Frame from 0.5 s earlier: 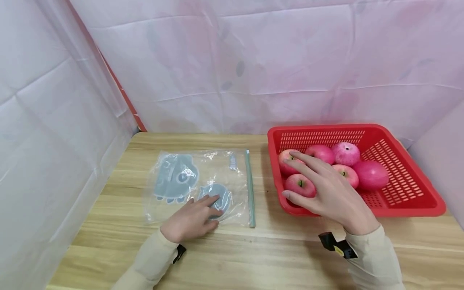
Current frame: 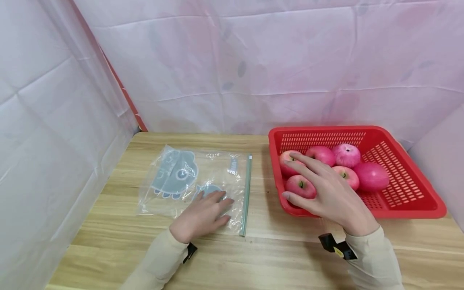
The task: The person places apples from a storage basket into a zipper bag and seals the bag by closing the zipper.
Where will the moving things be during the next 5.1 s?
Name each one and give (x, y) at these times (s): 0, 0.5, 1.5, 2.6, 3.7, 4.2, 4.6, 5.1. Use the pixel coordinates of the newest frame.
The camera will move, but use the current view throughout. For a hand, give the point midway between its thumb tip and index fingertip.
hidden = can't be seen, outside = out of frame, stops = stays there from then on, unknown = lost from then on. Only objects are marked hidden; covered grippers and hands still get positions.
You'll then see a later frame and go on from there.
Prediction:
clear zipper bag with blue print: (197, 187) (197, 187) (193, 184) (221, 185) (223, 184) (224, 182) (222, 180) (220, 178)
left hand: (238, 213) (260, 212) (241, 186) (260, 196) (254, 187) (237, 173) (221, 163) (207, 156)
right hand: (294, 180) (294, 180) (293, 180) (285, 183) (280, 193) (281, 195) (282, 197) (284, 194)

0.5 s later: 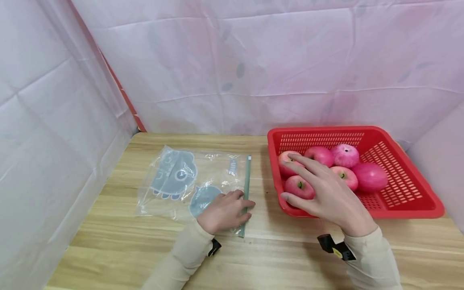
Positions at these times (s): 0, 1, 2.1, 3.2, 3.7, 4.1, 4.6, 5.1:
clear zipper bag with blue print: (196, 188) (192, 184) (220, 186) (222, 184) (223, 182) (221, 181) stops
left hand: (259, 213) (240, 187) (259, 196) (253, 188) (236, 174) (220, 164) (206, 157) (215, 161)
right hand: (293, 181) (291, 181) (284, 183) (278, 194) (280, 196) (281, 198) (283, 194) (282, 194)

